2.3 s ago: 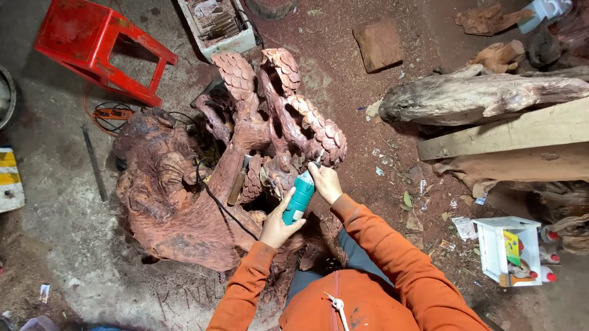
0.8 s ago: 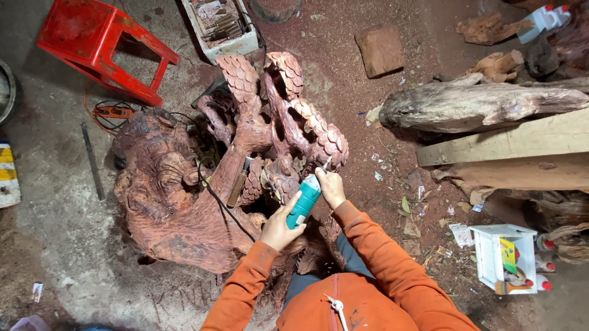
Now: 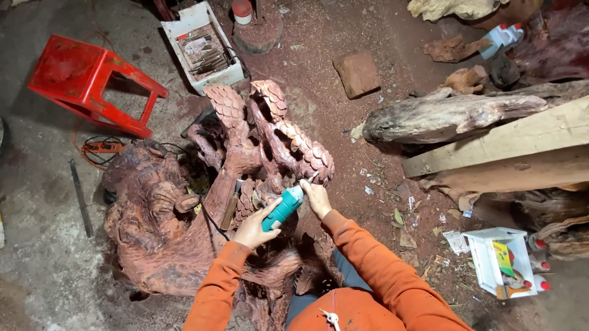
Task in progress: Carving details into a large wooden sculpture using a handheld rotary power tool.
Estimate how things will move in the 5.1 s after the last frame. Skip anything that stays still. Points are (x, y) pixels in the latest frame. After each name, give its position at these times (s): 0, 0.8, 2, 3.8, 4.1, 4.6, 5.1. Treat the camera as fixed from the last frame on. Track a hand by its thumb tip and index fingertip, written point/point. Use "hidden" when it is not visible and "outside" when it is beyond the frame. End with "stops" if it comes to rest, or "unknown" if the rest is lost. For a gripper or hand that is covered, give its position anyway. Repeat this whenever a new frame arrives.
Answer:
teal rotary carving tool: (285, 207) (290, 198) (295, 204) (311, 218) (293, 223) (294, 217) (295, 214)
left hand: (282, 232)/(281, 199) (281, 229)/(286, 195) (288, 229)/(290, 196) (323, 281)/(330, 264) (296, 248)/(282, 214) (301, 241)/(285, 204) (302, 240)/(289, 203)
right hand: (301, 182)/(300, 192) (303, 173)/(292, 179) (311, 177)/(293, 183) (314, 181)/(295, 197) (304, 181)/(284, 197) (305, 183)/(293, 192) (307, 183)/(296, 185)

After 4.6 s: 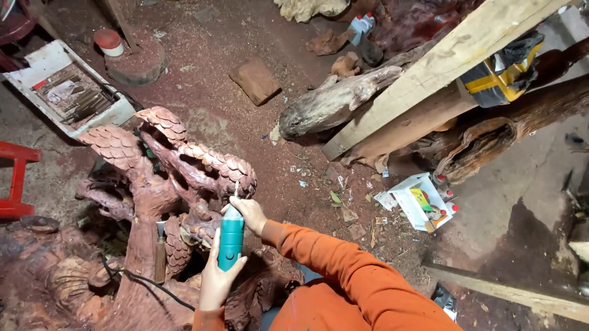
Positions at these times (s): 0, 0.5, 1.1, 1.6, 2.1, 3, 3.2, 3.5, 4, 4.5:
teal rotary carving tool: (231, 235) (232, 232) (237, 230) (240, 232) (239, 238) (223, 235) (216, 231) (218, 231) stops
left hand: (245, 256)/(217, 227) (245, 255)/(220, 223) (249, 253)/(228, 221) (252, 254)/(229, 225) (251, 260)/(228, 230) (234, 263)/(215, 228) (221, 260)/(209, 223) stops
right hand: (231, 197)/(223, 211) (234, 197)/(224, 203) (241, 195)/(229, 205) (240, 197)/(229, 206) (240, 203)/(228, 210) (224, 201)/(219, 210) (222, 199)/(213, 204) stops

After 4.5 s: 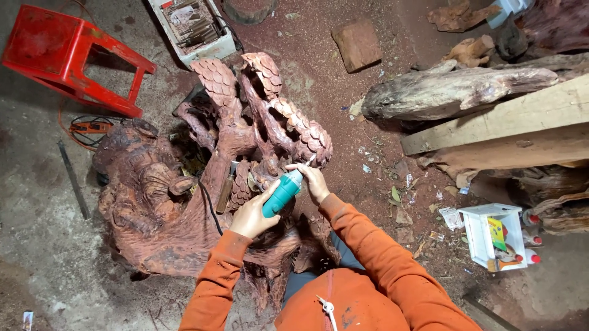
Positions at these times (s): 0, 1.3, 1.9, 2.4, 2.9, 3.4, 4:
teal rotary carving tool: (283, 192) (274, 176) (278, 186) (281, 190) (279, 184) (278, 185) (277, 198)
left hand: (280, 218)/(278, 180) (265, 203)/(269, 164) (277, 211)/(272, 174) (280, 214)/(274, 179) (273, 210)/(274, 176) (267, 209)/(271, 176) (274, 222)/(270, 191)
right hand: (299, 163)/(286, 163) (291, 151)/(290, 155) (290, 159)/(291, 169) (295, 163)/(295, 175) (295, 157)/(291, 164) (294, 161)/(290, 167) (291, 174)/(294, 185)

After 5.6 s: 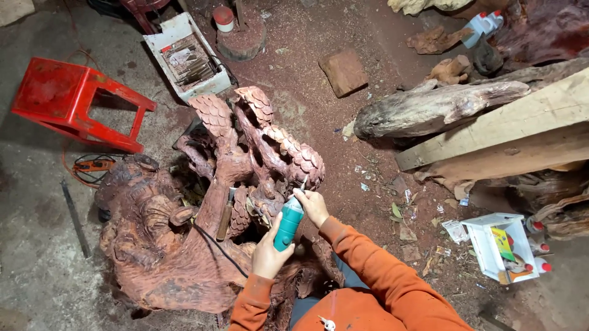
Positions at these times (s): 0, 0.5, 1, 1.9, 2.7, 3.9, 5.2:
teal rotary carving tool: (289, 222) (294, 216) (300, 217) (304, 220) (305, 218) (306, 249) (309, 231)
left hand: (292, 245)/(279, 213) (299, 238)/(284, 203) (306, 239)/(290, 205) (312, 242)/(294, 209) (313, 240)/(296, 207) (325, 267)/(298, 240) (323, 250)/(300, 223)
right hand: (294, 190)/(288, 198) (299, 183)/(290, 194) (306, 184)/(292, 193) (308, 187)/(293, 195) (308, 185)/(294, 194) (297, 213)/(290, 217) (306, 196)/(298, 199)

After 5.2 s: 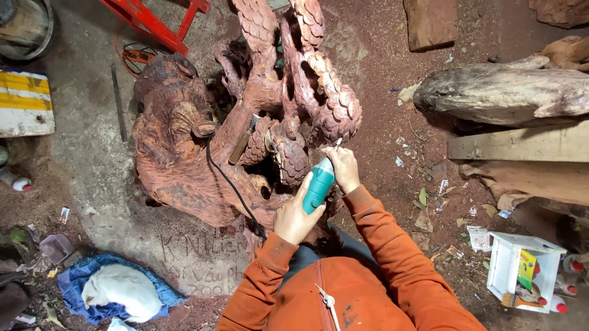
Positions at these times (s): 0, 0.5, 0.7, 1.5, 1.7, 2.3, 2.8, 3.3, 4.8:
teal rotary carving tool: (318, 185) (322, 188) (323, 191) (299, 168) (298, 169) (294, 171) (296, 178) (305, 185) (311, 186)
left hand: (325, 208)/(311, 172) (329, 210)/(314, 176) (327, 213)/(314, 180) (290, 193)/(298, 155) (288, 193)/(297, 155) (286, 197)/(291, 160) (293, 202)/(291, 170) (307, 204)/(300, 176) (318, 203)/(301, 176)
right hand: (329, 147)/(320, 148) (329, 149)/(320, 150) (331, 155)/(320, 155) (324, 144)/(311, 141) (323, 143)/(310, 141) (317, 146)/(303, 147) (315, 152)/(307, 151) (321, 157)/(315, 159) (313, 150)/(315, 162)

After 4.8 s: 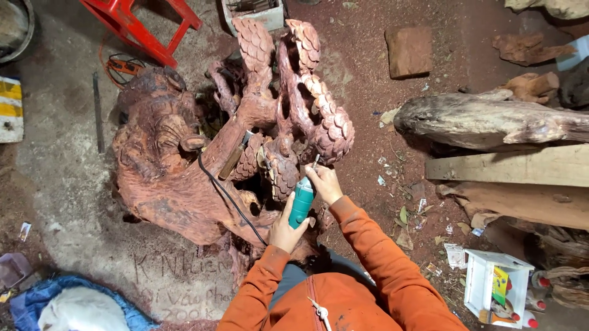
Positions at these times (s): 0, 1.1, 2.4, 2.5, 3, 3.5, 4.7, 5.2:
left hand: (309, 219)/(291, 192) (313, 221)/(299, 195) (309, 212)/(296, 185) stops

